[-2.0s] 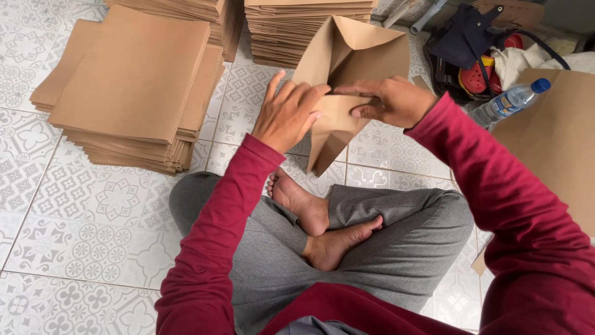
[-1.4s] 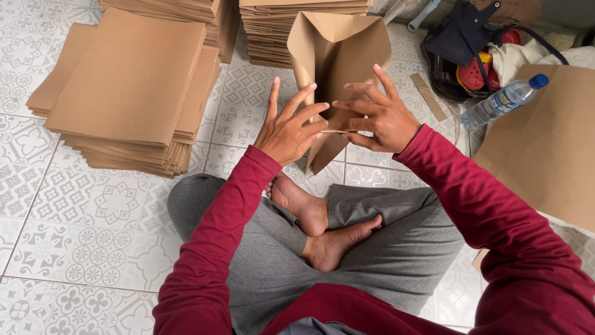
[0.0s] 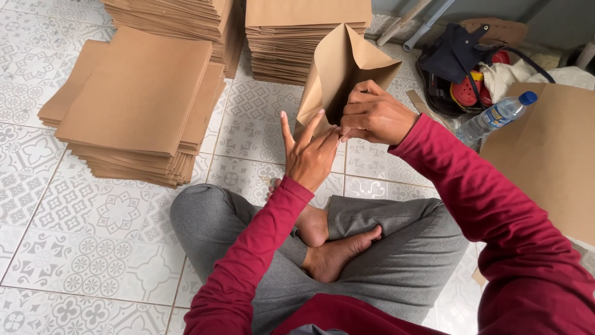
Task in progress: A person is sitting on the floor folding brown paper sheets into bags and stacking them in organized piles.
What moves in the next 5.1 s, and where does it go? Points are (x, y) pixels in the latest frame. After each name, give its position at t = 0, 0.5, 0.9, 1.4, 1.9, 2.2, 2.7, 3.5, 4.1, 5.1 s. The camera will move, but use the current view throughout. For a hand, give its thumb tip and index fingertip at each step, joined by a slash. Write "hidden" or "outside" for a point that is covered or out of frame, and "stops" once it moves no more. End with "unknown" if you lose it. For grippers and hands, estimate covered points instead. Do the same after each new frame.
brown paper bag: (340, 86) (335, 92) (344, 117) (348, 117) (320, 142) (316, 141) (314, 139) (315, 140) (315, 137) (316, 143)
left hand: (339, 137)/(341, 130) (315, 118)/(291, 86) (309, 111)/(310, 111) (313, 101)/(316, 106) (282, 166)/(293, 161) (274, 179)/(281, 163) (266, 175)/(274, 171) (280, 161)/(284, 146) (284, 165)/(283, 149) (284, 173)/(287, 170)
right hand: (340, 140)/(344, 129) (350, 130)/(354, 126) (329, 102)/(315, 76) (344, 77)/(342, 78) (361, 184)/(367, 152) (352, 180)/(351, 163) (350, 176)/(349, 172) (346, 167)/(353, 147) (310, 170)/(310, 152) (342, 174)/(341, 176)

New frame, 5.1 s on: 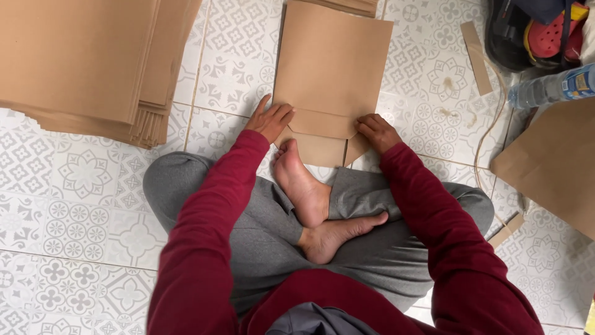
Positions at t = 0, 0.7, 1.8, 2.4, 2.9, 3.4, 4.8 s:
brown paper bag: (331, 82) (328, 73) (327, 71) (325, 74) (327, 70) (332, 68) (372, 147)
left hand: (287, 117)/(291, 113) (273, 146)/(282, 132) (288, 131)/(286, 124) (282, 127)/(294, 115) (282, 124)/(296, 111) (278, 123)/(295, 113) (362, 154)/(357, 154)
right hand: (358, 127)/(357, 128) (288, 127)/(287, 103) (353, 149)/(354, 135) (349, 129)/(346, 116) (294, 124)/(298, 99) (351, 137)/(352, 114) (443, 95)/(447, 101)

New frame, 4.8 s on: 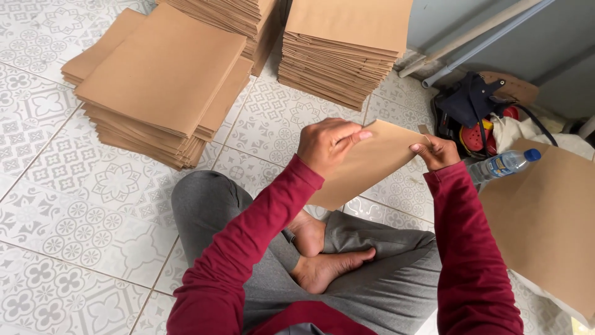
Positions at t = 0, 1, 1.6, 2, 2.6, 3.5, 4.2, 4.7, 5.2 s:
brown paper bag: (364, 163) (330, 129) outside (352, 5) (346, 10) (348, 17) (352, 21) stops
brown paper bag: (163, 69) (163, 69) (163, 69) (163, 69) (163, 69) (163, 69) (163, 69) (170, 82) (224, 52)
left hand: (366, 133)/(361, 138) (257, 97)/(255, 95) outside (309, 45)/(298, 13) (301, 48)/(297, 32) (287, 55)/(304, 40) (260, 44)/(254, 14) (173, 152)/(158, 140) (281, 81)/(231, 42)
right hand: (408, 145)/(411, 150) (391, 152)/(396, 103) (427, 7)/outside (390, 35)/(391, 27) (373, 42)/(378, 31) (370, 52)/(376, 44) (397, 30)/(400, 10) (222, 114)/(199, 107) (295, 80)/(279, 58)

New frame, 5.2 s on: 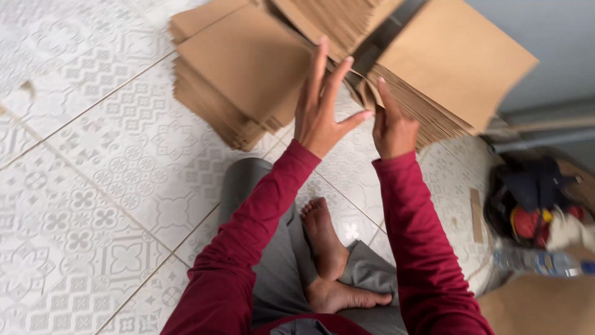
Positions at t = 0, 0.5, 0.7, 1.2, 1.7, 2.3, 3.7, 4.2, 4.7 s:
brown paper bag: (335, 61) (399, 126) (411, 133) (424, 151) (427, 145) (415, 137) (435, 137) (441, 157) (432, 172)
left hand: (375, 107)/(352, 57) (436, 192)/(472, 163) (441, 198)/(462, 170) (434, 187)/(438, 187) (437, 194)/(451, 178) (421, 199)/(430, 191) (434, 196)/(439, 188) (423, 162)/(418, 131) (416, 169)/(420, 161)
right hand: (383, 109)/(380, 84) (424, 200)/(446, 179) (449, 194)/(510, 174) (456, 203)/(432, 185) (470, 197)/(477, 188) (436, 207)/(435, 193) (433, 195)/(449, 190) (438, 203)/(438, 201) (452, 170)/(454, 158)

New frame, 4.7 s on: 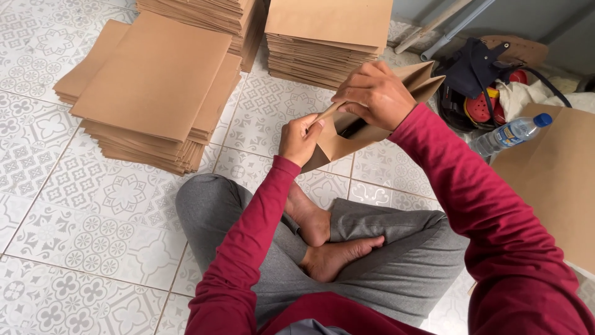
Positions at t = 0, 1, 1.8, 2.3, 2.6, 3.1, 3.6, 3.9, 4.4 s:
brown paper bag: (358, 119) (363, 89) (362, 102) (355, 98) (350, 96) (350, 97) (349, 98) (354, 83) (352, 90)
left hand: (320, 125)/(323, 117) (364, 120)/(360, 59) (336, 129)/(338, 128) (346, 132)/(342, 120) (342, 135)/(343, 128) (346, 136)/(343, 137) (327, 137)/(338, 138) (352, 145)/(353, 128) (333, 133)/(325, 126)
right hand: (341, 111)/(336, 100) (400, 69)/(393, 57) (378, 139)/(358, 131) (371, 126)/(364, 116) (364, 138)/(364, 128) (346, 138)/(352, 136) (376, 129)/(358, 125) (357, 132)/(354, 128) (375, 128)/(368, 131)

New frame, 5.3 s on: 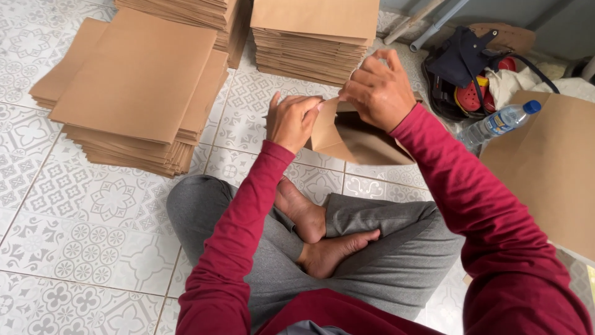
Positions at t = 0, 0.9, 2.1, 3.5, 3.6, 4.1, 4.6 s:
brown paper bag: (351, 130) (318, 134) stops
left hand: (319, 109)/(322, 102) (274, 169)/(282, 156) (281, 158)/(277, 154) (288, 158)/(288, 141) (285, 158)/(288, 139) (280, 169)/(288, 162) (279, 184)/(283, 180)
right hand: (347, 91)/(347, 93) (352, 174)/(351, 158) (346, 167)/(354, 167) (345, 147)/(342, 127) (350, 164)/(349, 142) (349, 169)/(342, 162) (286, 174)/(286, 155)

